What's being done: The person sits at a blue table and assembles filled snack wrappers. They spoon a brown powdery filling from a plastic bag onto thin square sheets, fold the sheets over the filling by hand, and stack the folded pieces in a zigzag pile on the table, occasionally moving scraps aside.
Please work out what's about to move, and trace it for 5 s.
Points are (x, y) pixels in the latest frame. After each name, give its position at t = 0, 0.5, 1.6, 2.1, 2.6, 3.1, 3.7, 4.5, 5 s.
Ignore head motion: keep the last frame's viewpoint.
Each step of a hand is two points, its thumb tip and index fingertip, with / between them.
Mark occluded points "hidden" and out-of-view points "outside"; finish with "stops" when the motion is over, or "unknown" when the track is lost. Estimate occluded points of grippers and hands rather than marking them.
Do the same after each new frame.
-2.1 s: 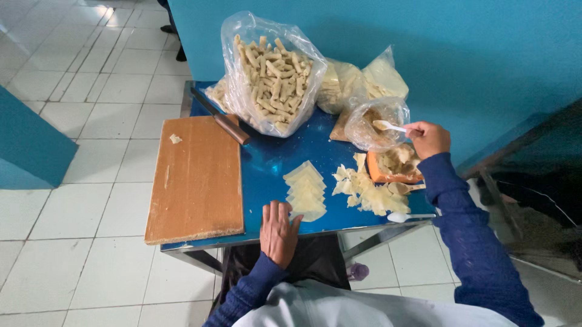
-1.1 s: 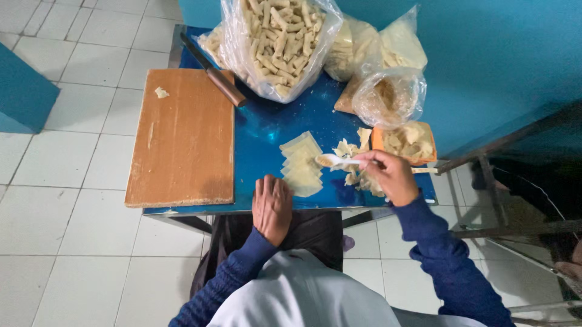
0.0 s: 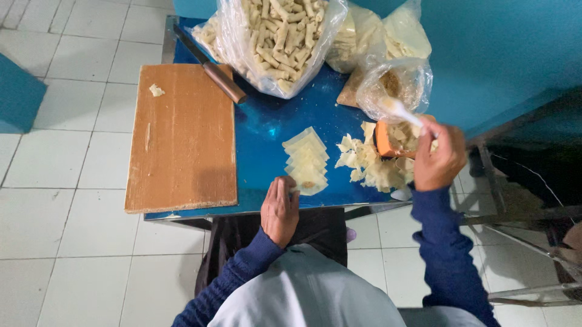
left hand: (296, 192)/(291, 185) (300, 195)/(294, 186) (306, 201)/(305, 182) (301, 178)/(303, 176) (308, 187)/(304, 181) (301, 192)/(299, 191) (300, 191)/(303, 189) (281, 216)/(299, 199) (280, 215)/(300, 198)
right hand: (426, 129)/(426, 124) (332, 188)/(335, 181) (321, 190)/(317, 186) (314, 176)/(314, 171) (313, 186)/(311, 178) (310, 200)/(310, 192) (314, 195)/(310, 188) stops

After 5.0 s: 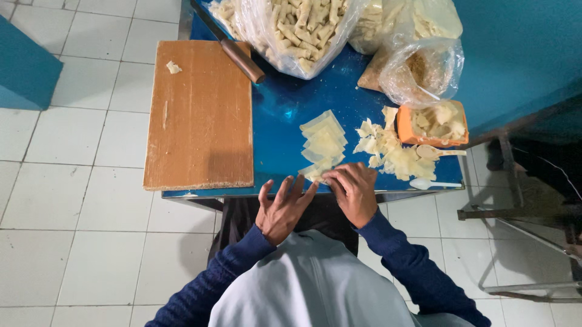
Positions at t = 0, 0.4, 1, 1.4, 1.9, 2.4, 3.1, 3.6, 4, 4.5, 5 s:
white plastic spoon: (426, 93) (426, 93) (426, 93) (426, 93) (426, 93) (426, 93) (426, 93) (425, 87) (424, 83) (423, 80) (417, 87)
thin pale wrapper sheet: (320, 178) (321, 178) (319, 178) (320, 175) (319, 176) (317, 178) (320, 160) hidden hidden hidden hidden
thin pale wrapper sheet: (313, 171) (313, 171) (313, 171) (313, 171) (313, 171) (313, 171) (316, 174) (323, 177) stops
left hand: (293, 200)/(314, 183) (296, 198)/(317, 181) (298, 204)/(315, 185) (304, 207)/(316, 187) (307, 203)/(319, 185) (308, 201)/(318, 182) (309, 202)/(323, 181) (308, 200)/(327, 184) (304, 174)/(299, 171) (310, 176)/(306, 174) (302, 177)/(297, 171)
right hand: (327, 180)/(324, 175) (328, 179)/(326, 175) (336, 189)/(327, 177) (347, 190)/(326, 169) (345, 195)/(325, 171) (344, 192)/(326, 170) (322, 165)/(321, 138) outside (428, 75)/(419, 80) (438, 79)/(437, 86) (427, 88)/(428, 88)

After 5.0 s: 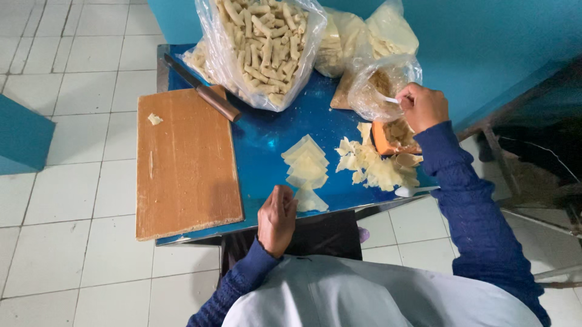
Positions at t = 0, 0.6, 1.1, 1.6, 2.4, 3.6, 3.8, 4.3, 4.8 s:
white plastic spoon: (389, 99) (396, 93) (370, 136) (320, 198) (400, 98) (393, 111) stops
left hand: (294, 201)/(288, 196) (292, 212)/(287, 199) (294, 213)/(288, 198) (298, 210)/(292, 196) (303, 209)/(298, 191) (304, 215)/(305, 201) stops
right hand: (399, 98)/(400, 98) (413, 92)/(415, 91) (398, 141)/(394, 138) (347, 202)/(342, 199) (418, 110)/(419, 107) (329, 205)/(333, 201) (330, 202)/(334, 200) (329, 208)/(324, 195) (323, 205)/(321, 198)

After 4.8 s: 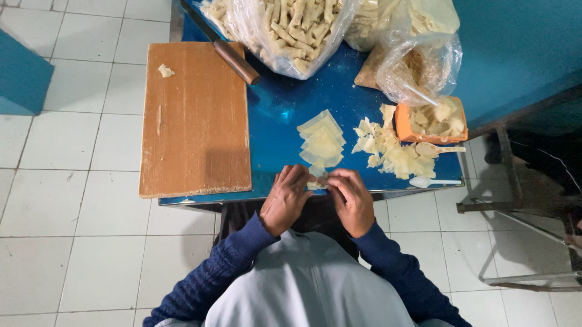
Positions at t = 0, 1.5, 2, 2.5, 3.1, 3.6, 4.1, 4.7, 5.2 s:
white plastic spoon: (422, 95) (422, 95) (422, 95) (422, 95) (422, 95) (422, 95) (422, 95) (422, 95) (410, 97)
thin pale wrapper sheet: (317, 181) (315, 179) (316, 177) (317, 176) (315, 181) (311, 167) (325, 148) hidden hidden
left hand: (310, 196)/(314, 178) (308, 175)/(309, 174) (310, 178)/(309, 176) (309, 180)/(312, 170) (312, 183)/(312, 175) (300, 168)/(301, 156) (303, 170)/(299, 152) (309, 158)/(302, 148) (305, 155)/(302, 149)
right hand: (330, 185)/(329, 178) (316, 184)/(319, 176) (318, 184)/(320, 175) (320, 181)/(322, 171) (327, 185)/(321, 173) (334, 181)/(316, 160) (332, 156)/(327, 146) (425, 57)/(420, 56) (412, 106)/(417, 103)

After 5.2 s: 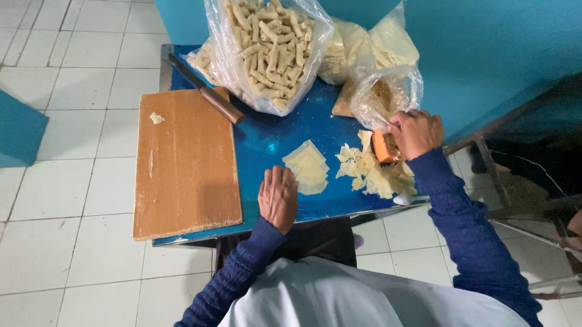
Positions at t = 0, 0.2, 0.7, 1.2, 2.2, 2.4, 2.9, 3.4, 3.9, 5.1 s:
white plastic spoon: (386, 121) (386, 110) (393, 110) (397, 108) (324, 178) (321, 181) (369, 136) (388, 110) stops
left hand: (294, 182)/(291, 177) (295, 182)/(292, 178) (290, 182)/(292, 178) (290, 183)/(292, 178) (296, 183)/(292, 175) (299, 181)/(294, 173) (301, 181)/(296, 172) (301, 187)/(298, 179) (305, 197)/(304, 177) (307, 182)/(303, 179)
right hand: (390, 128)/(395, 125) (401, 119)/(402, 120) (405, 110)/(407, 109) (410, 107)/(406, 106) (343, 179)/(343, 175) (342, 183)/(340, 180) (392, 151)/(392, 146) (334, 183)/(335, 177) (324, 185)/(320, 179) (315, 181)/(313, 175)

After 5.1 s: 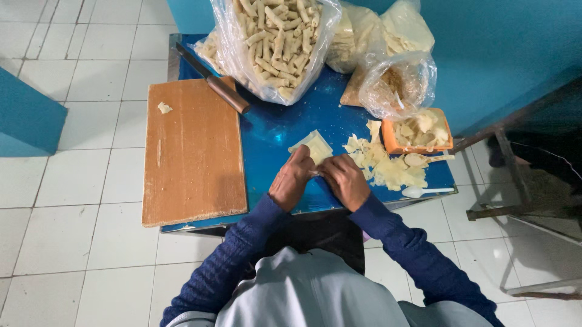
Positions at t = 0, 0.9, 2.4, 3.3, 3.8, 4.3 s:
white plastic spoon: (398, 100) (398, 100) hidden (395, 99) (404, 97) (408, 92)
thin pale wrapper sheet: (316, 171) (313, 162) (325, 67) hidden hidden hidden
left hand: (314, 173)/(310, 170) (306, 166)/(309, 156) (316, 191)/(318, 171) (312, 192)/(318, 174) (301, 175)/(294, 161) (297, 167)/(295, 164)
right hand: (322, 172)/(319, 166) (322, 170)/(319, 160) (335, 72)/(338, 45) (396, 109)/(402, 102) (411, 98)/(412, 95) (421, 97)/(417, 92)

